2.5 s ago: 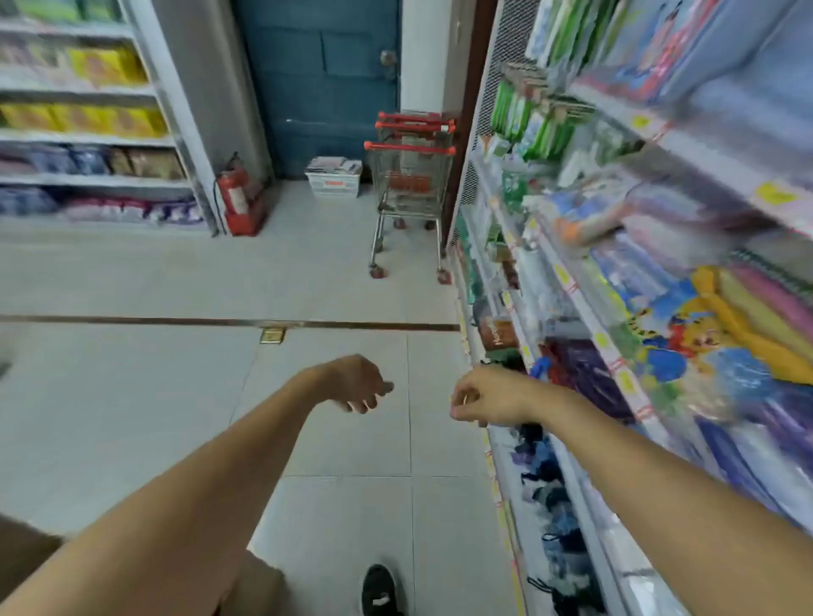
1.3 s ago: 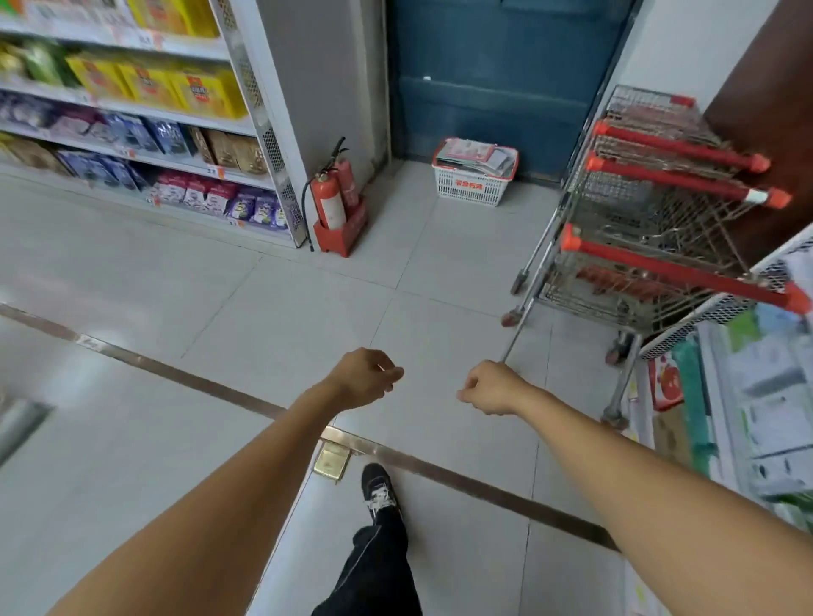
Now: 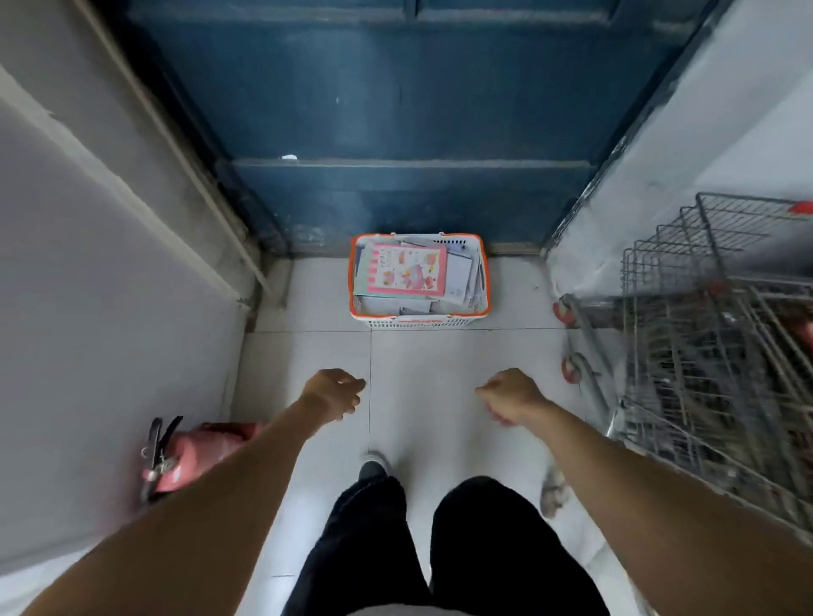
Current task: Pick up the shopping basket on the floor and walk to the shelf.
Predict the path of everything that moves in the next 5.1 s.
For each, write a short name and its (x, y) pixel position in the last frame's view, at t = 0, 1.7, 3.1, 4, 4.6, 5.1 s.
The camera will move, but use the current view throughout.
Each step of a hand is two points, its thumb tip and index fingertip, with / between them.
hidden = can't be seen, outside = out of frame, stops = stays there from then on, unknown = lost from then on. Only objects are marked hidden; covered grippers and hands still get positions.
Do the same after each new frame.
white shopping basket with orange handles: (419, 281) (431, 306) outside hidden hidden hidden
pink cartoon notebook: (406, 269) (422, 293) outside hidden hidden hidden
white notebook with purple witch cartoons: (455, 277) (479, 283) outside hidden hidden hidden
mint notebook with man in black coat: hidden (392, 247) outside hidden hidden hidden
left hand: (362, 382)/(359, 392) (411, 248)/(390, 249) outside unknown
right hand: (484, 398)/(485, 409) (489, 303)/(496, 324) outside unknown

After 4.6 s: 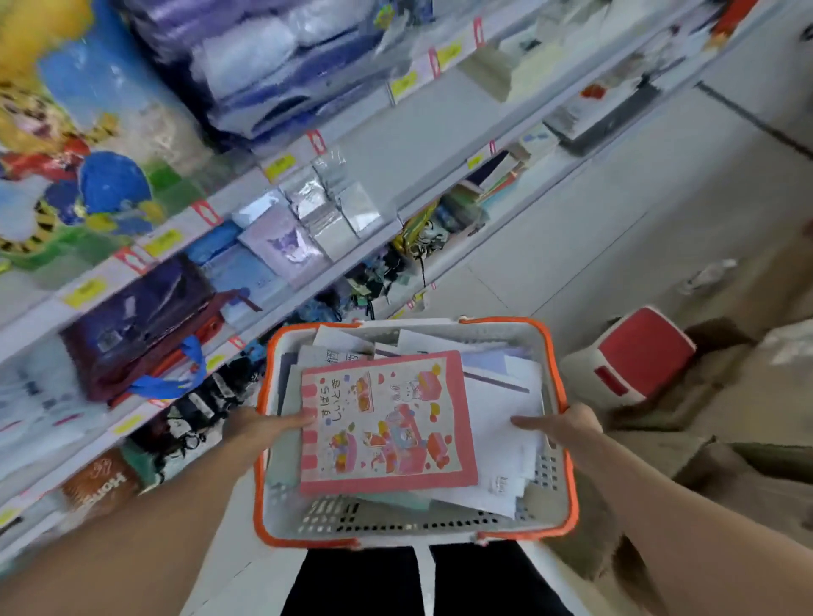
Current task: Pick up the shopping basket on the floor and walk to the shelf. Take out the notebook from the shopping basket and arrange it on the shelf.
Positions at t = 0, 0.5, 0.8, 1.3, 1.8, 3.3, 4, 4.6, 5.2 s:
white shopping basket with orange handles: (415, 433) (473, 321) (486, 296) (512, 266) (524, 283) stops
pink cartoon notebook: (386, 423) (449, 293) (470, 266) (502, 246) (515, 270) (510, 265) (503, 221) (487, 225) (486, 234)
white notebook with purple witch cartoons: (499, 434) (542, 271) (547, 227) (563, 205) (556, 234) (551, 247) stops
mint notebook with man in black coat: (287, 432) (370, 334) (413, 324) (464, 302) (496, 316) (506, 287) stops
left hand: (318, 411)/(272, 428) (391, 299)/(362, 327) (425, 287)/(400, 318) (468, 270)/(452, 301) (494, 292)/(482, 315) (513, 273)/(511, 291) (511, 233)/(508, 244) (492, 239)/(475, 217) (491, 246)/(472, 222)
right hand: (506, 424)/(544, 432) (550, 264)/(575, 271) (552, 227)/(576, 223) (564, 198)/(583, 193) (560, 227)/(570, 225) (512, 243)/(509, 230) (524, 207)/(513, 207) (526, 250)/(511, 235) (527, 241)/(524, 233)

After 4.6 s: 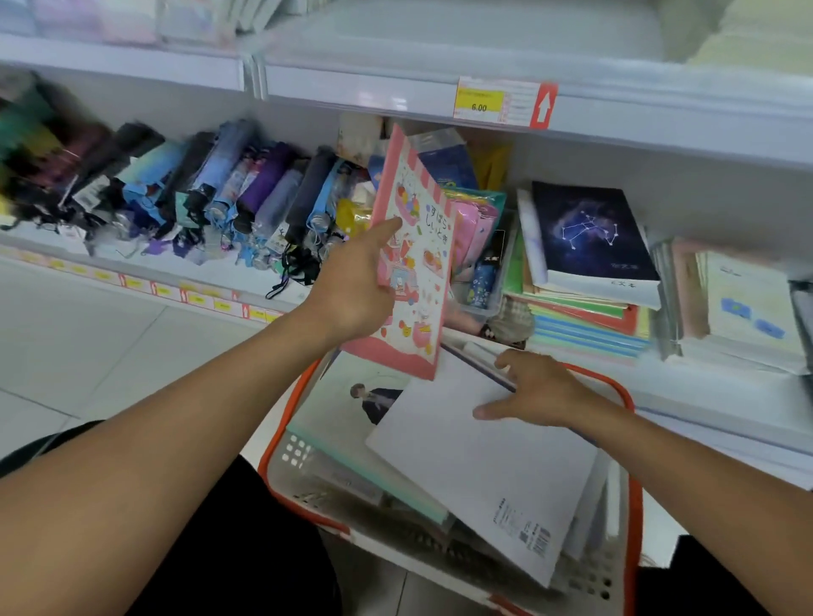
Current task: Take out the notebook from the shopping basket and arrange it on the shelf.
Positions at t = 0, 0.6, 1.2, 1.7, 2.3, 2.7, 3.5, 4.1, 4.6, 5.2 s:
pink cartoon notebook: (406, 254) (383, 264) (438, 156) outside outside outside outside hidden hidden hidden
white notebook with purple witch cartoons: (483, 457) (501, 461) (422, 316) (368, 97) outside outside outside (393, 5) stops
mint notebook with man in black coat: (360, 417) (360, 417) (360, 417) (360, 417) (360, 417) (360, 417) (360, 417) (360, 417) (388, 425) (418, 270)
left hand: (388, 286)/(395, 215) (369, 292)/(377, 213) (381, 232)/(371, 168) outside/(297, 9) (297, 54)/(270, 15) (301, 50)/(295, 15) (290, 59)/(286, 36) (388, 274)/(361, 282) (406, 336)/(380, 346) (396, 265)/(417, 234)
right hand: (473, 412)/(495, 370) (493, 400)/(515, 388) (399, 322)/(429, 289) (455, 123)/(451, 83) (450, 8)/(449, 19) (380, 16)/(434, 18) (401, 32)/(454, 21) (427, 354)/(454, 339) (450, 401)/(463, 396) (466, 351)/(468, 349)

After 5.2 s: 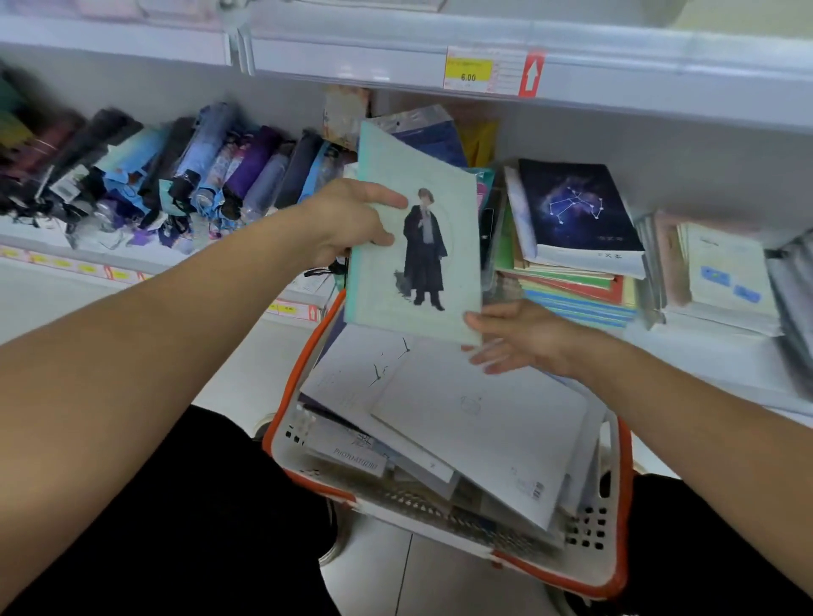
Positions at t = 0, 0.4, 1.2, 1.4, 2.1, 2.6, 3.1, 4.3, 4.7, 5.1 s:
mint notebook with man in black coat: (414, 241) (354, 229) (384, 94) (341, 42) outside outside outside hidden hidden hidden
white notebook with small bottle doodle: (483, 425) (480, 419) (368, 240) (302, 214) (309, 77) outside outside outside stops
white notebook with swallows and Chinese characters: (362, 378) (362, 378) (362, 378) (362, 378) (362, 378) (362, 378) (362, 378) (362, 378) (401, 385) (401, 385)
left hand: (392, 238)/(411, 207) (345, 219)/(364, 185) (377, 184)/(396, 173) (290, 139)/(316, 92) outside outside outside/(228, 6) (345, 174)/(322, 203) (373, 239)/(353, 253) (370, 257)/(354, 266)
right hand: (463, 320)/(464, 320) (474, 407)/(503, 347) (355, 238)/(361, 215) (379, 201)/(450, 142) (399, 87)/(385, 60) outside outside (337, 135)/(368, 148) (425, 402)/(458, 339) (441, 384)/(472, 340)

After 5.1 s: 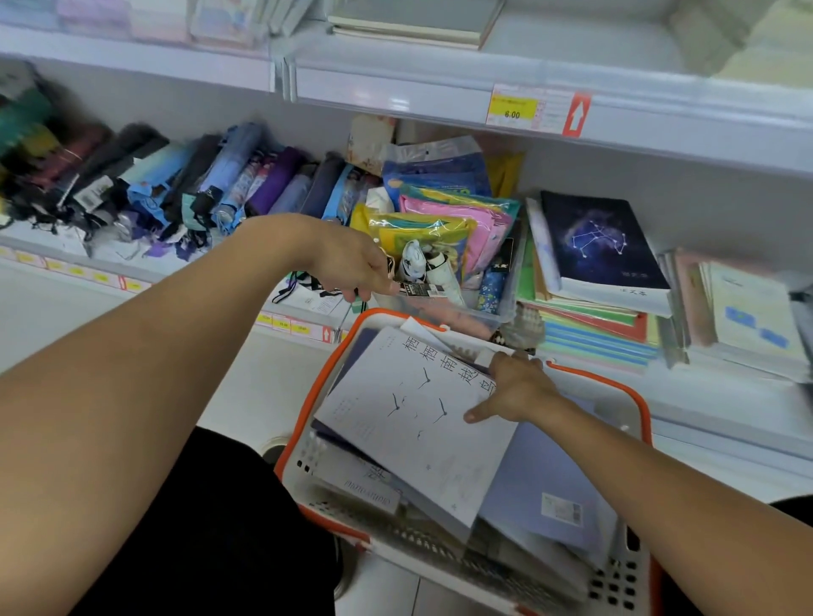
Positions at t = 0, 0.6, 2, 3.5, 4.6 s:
white notebook with swallows and Chinese characters: (419, 417) (419, 420) (360, 295) (396, 254) outside
lavender-blue notebook: (546, 480) (546, 480) (466, 325) (408, 328) outside
left hand: (403, 287)/(383, 294) (403, 286)/(391, 292) (426, 237)/(409, 254) (356, 308)/(366, 284) (257, 27)/(278, 34)
right hand: (463, 419)/(493, 373) (462, 424)/(496, 397) (458, 307)/(467, 317) (459, 338)/(453, 307) outside

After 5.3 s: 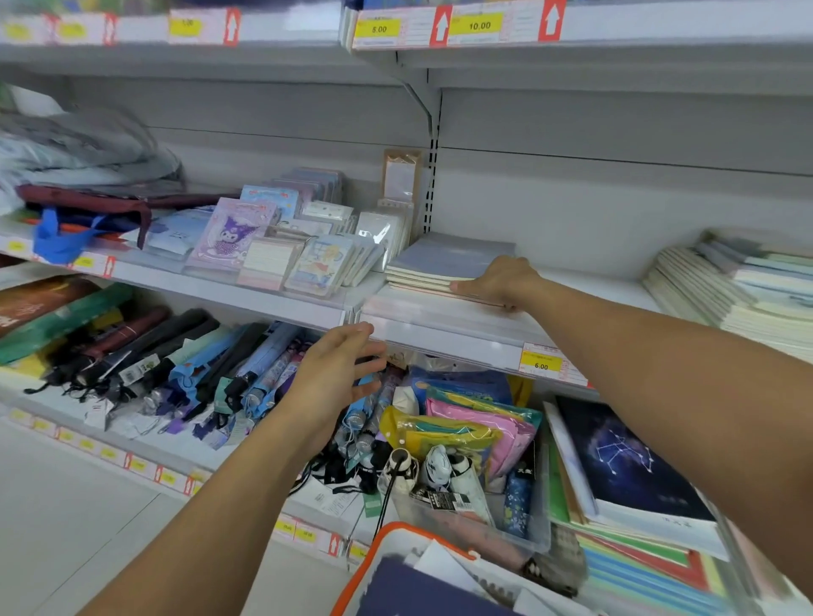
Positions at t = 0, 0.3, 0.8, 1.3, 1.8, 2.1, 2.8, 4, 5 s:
navy notebook with flowers: (419, 594) (419, 594) outside (499, 531) (408, 531) (446, 553) (489, 430) (411, 314) (450, 259)
white notebook with 'special' lettering: outside outside outside outside outside outside (471, 612) (533, 412) (456, 247)
left hand: (368, 328)/(378, 331) (412, 417)/(401, 431) (435, 528)/(420, 523) (457, 478)/(470, 469) (396, 506)/(414, 458) (474, 439)/(449, 473) (413, 461)/(431, 441) (422, 399)/(428, 379) (344, 315)/(365, 326)
right hand: (447, 282)/(490, 276) (434, 388)/(453, 393) outside/(506, 603) (533, 535)/(515, 521) outside (511, 512)/(510, 492) (494, 519)/(493, 477) (514, 424)/(508, 392) (465, 270)/(494, 269)

